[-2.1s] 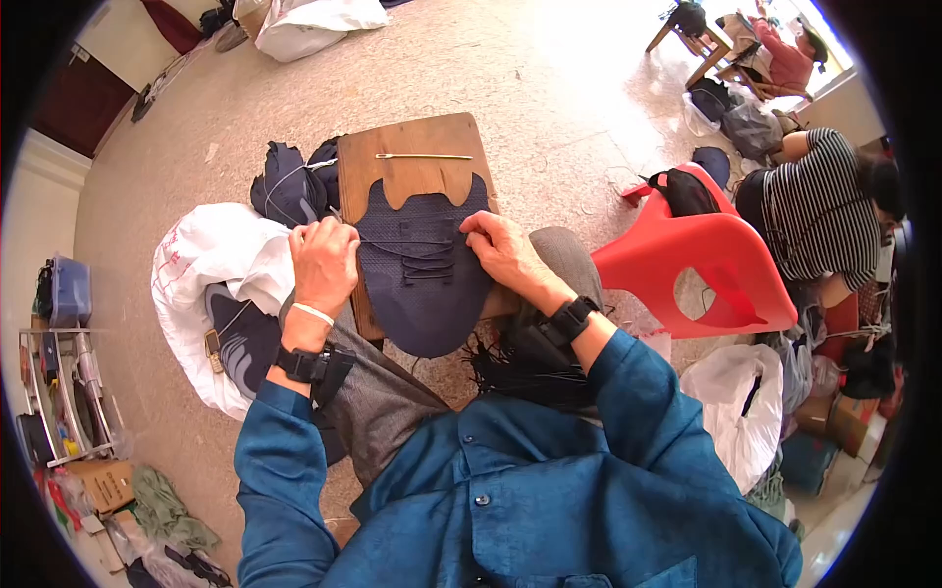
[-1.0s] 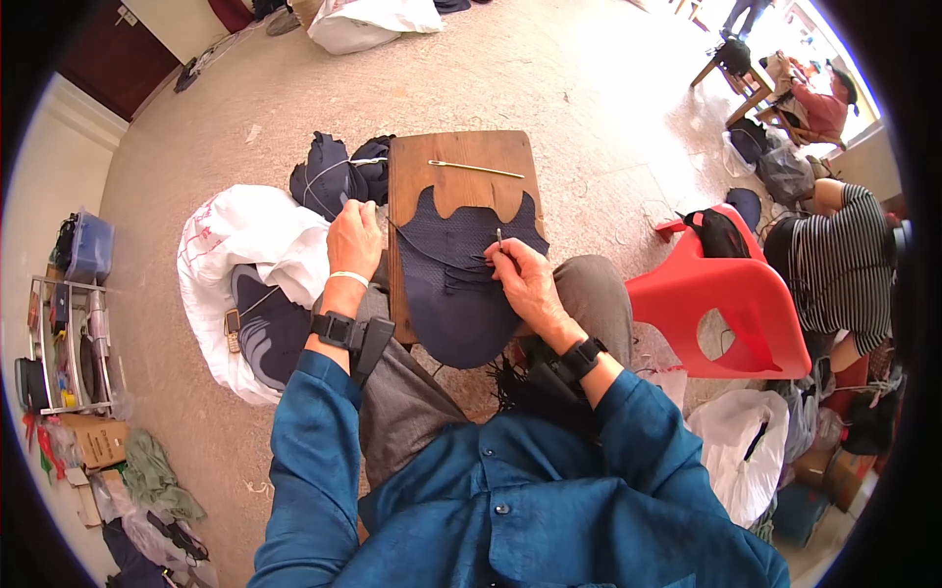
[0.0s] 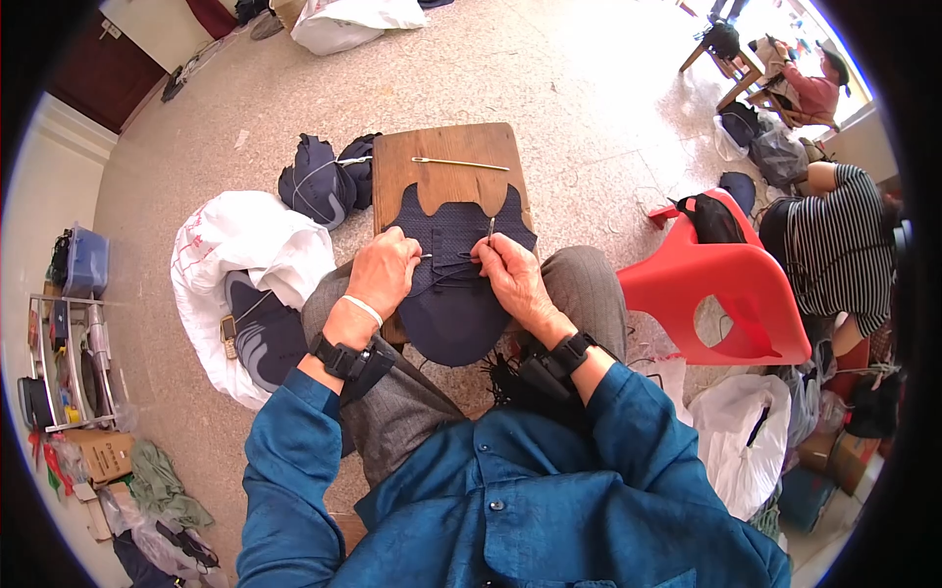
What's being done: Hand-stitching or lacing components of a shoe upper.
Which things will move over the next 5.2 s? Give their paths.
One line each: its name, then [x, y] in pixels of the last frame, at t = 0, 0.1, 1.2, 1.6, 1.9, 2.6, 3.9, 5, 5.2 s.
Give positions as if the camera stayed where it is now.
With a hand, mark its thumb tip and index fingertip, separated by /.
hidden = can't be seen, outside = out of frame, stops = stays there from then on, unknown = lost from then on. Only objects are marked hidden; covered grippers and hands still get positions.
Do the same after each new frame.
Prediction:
right hand: [481, 247]/[478, 255] [480, 247]/[478, 256] [463, 272]/[463, 268] stops

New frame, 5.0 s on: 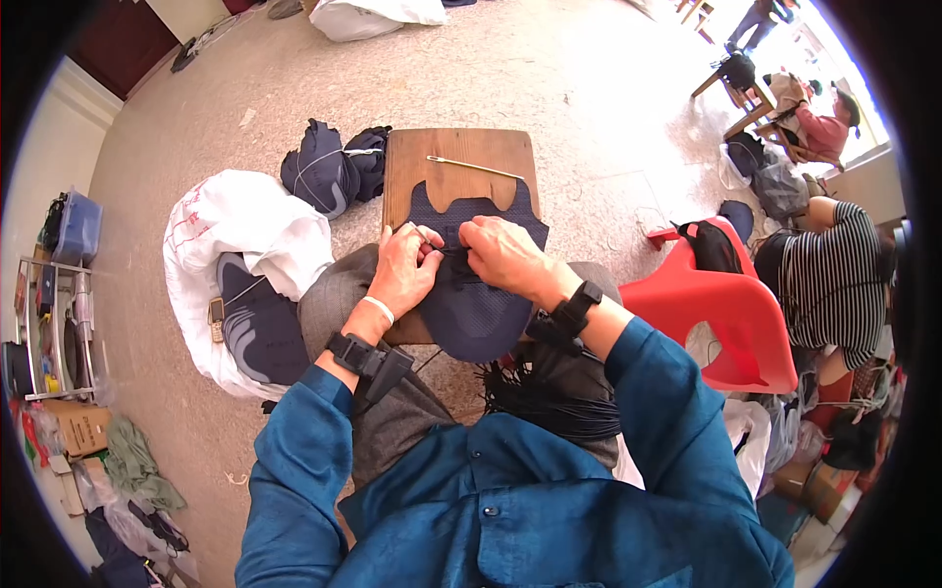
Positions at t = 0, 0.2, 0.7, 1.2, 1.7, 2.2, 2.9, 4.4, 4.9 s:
dark shoelace with clear tips: [456, 259] [456, 258] [480, 259] [477, 259] [488, 258] [496, 257] [501, 252] [483, 251] [453, 268]
left hand: [437, 255]/[438, 248] [432, 244]/[437, 247] [442, 250]/[439, 251] [450, 228]/[436, 231] [475, 238]/[473, 227] [490, 252]/[492, 231] [493, 254]/[492, 232] [460, 281]/[462, 277] [448, 264]/[440, 259]
right hand: [475, 249]/[471, 243] [476, 244]/[474, 240] [546, 236]/[549, 235] [535, 239]/[520, 237] [526, 235]/[522, 228] [523, 244]/[526, 246] [518, 235]/[522, 236] [520, 223]/[513, 219] [454, 266]/[449, 260]

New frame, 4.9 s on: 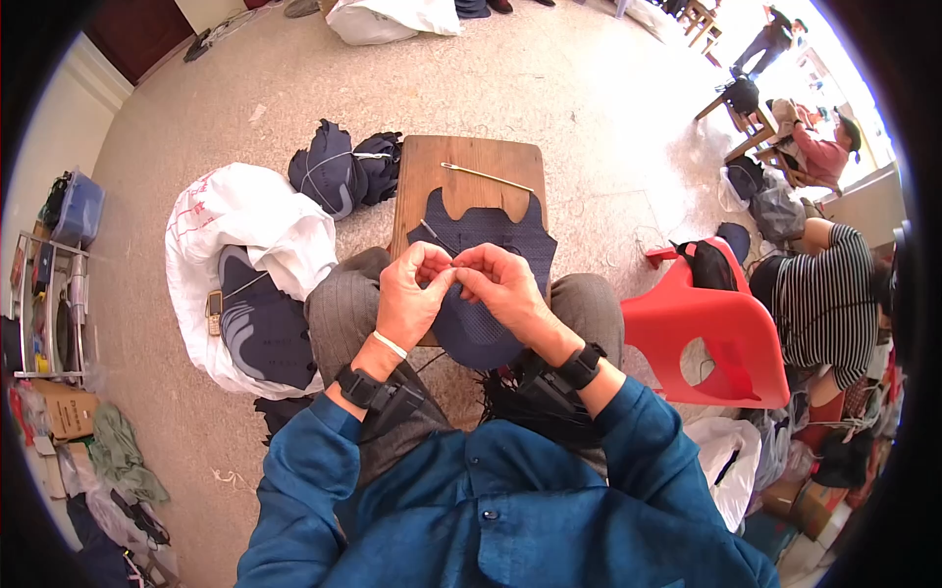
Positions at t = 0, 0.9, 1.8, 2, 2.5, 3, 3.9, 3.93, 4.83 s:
dark shoelace with clear tips: [459, 273] [483, 265] [479, 272] [464, 271] [479, 274] [484, 274] [480, 273] [479, 273] [473, 276]
left hand: [455, 270]/[447, 263] [435, 227]/[430, 229] [454, 264]/[453, 257] [453, 270]/[449, 261] [454, 274]/[448, 261] [458, 279]/[453, 272] [459, 285]/[455, 281] [454, 284]/[451, 280] [445, 291]/[442, 283]
right hand: [461, 271]/[456, 265] [517, 234]/[515, 236] [506, 277]/[504, 273] [475, 271]/[478, 267] [502, 291]/[502, 287] [513, 278]/[513, 276] [511, 282]/[510, 274] [511, 281]/[510, 274] [496, 278]/[499, 273]

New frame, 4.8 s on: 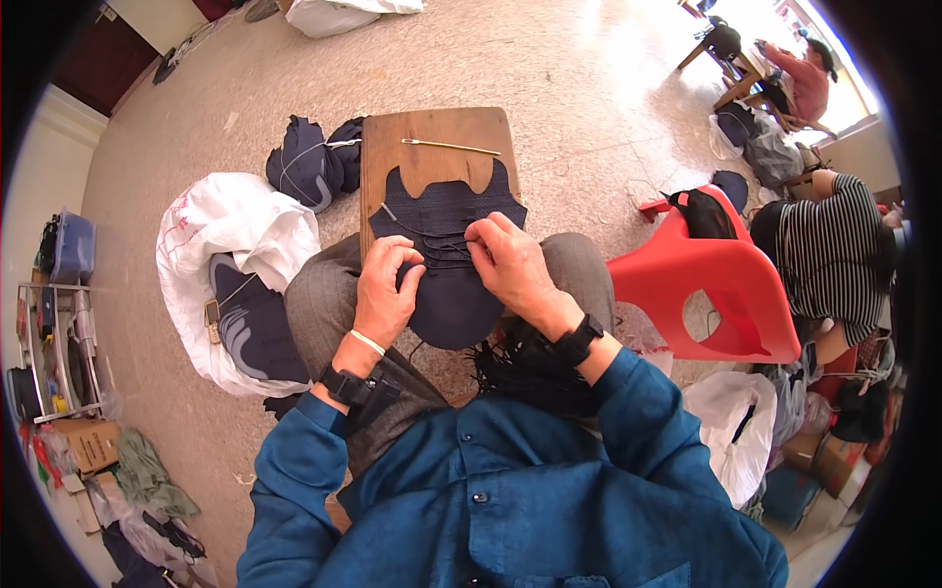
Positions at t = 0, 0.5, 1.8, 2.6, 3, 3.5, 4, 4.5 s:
left hand: [420, 268]/[416, 261] [426, 276]/[424, 253] [415, 259]/[415, 250] [418, 256]/[412, 248] [425, 263]/[417, 248] [429, 235]/[431, 224] [391, 236]/[396, 233] [424, 272]/[436, 272]
right hand: [471, 249]/[472, 243] [441, 275]/[444, 267] [496, 262]/[485, 246] [477, 242]/[476, 238] [483, 246]/[484, 241] [484, 257]/[493, 227] [474, 265]/[494, 224] [482, 255]/[491, 224]

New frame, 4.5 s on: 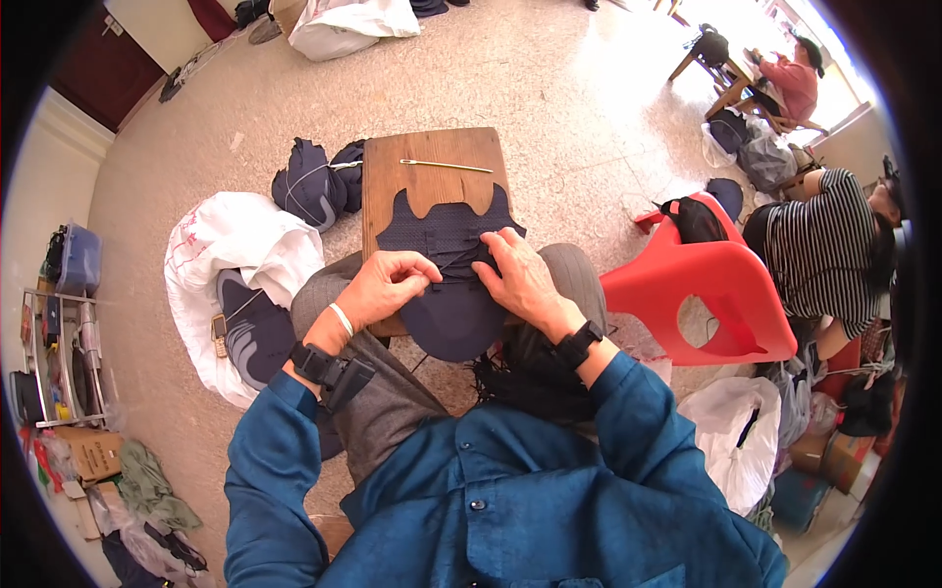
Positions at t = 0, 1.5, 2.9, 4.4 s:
left hand: [424, 283]/[435, 283] [414, 248]/[413, 246] [422, 242]/[418, 240] [430, 239]/[426, 240]
right hand: [479, 267]/[487, 238] [458, 251]/[452, 242] [454, 243]/[447, 236] [471, 223]/[469, 228]

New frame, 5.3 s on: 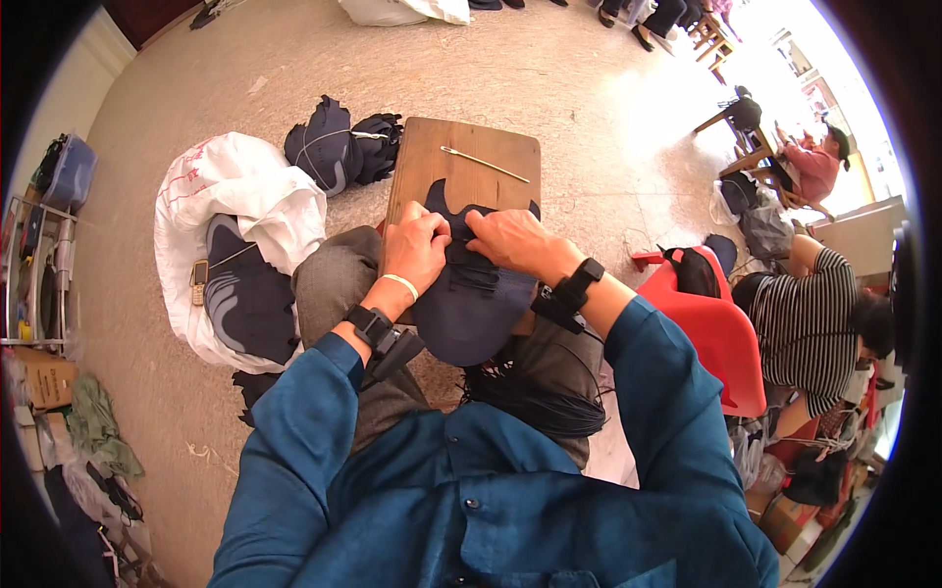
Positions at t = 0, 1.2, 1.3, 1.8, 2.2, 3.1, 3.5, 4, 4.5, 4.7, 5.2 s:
left hand: [444, 237]/[442, 234] [437, 238]/[441, 234] [438, 237]/[442, 233] [443, 244]/[442, 236] [468, 239]/[471, 225] [460, 242]/[462, 238] [461, 247]/[460, 243] [466, 247]/[466, 244] stops
right hand: [469, 247]/[484, 233] [464, 248]/[472, 242] [464, 247]/[472, 242] [506, 252]/[509, 249] [496, 243]/[500, 243] [498, 261]/[501, 244] [499, 263]/[501, 243] [493, 269]/[498, 244] [500, 268]/[503, 250] [498, 270]/[499, 254] [500, 267]/[496, 256]

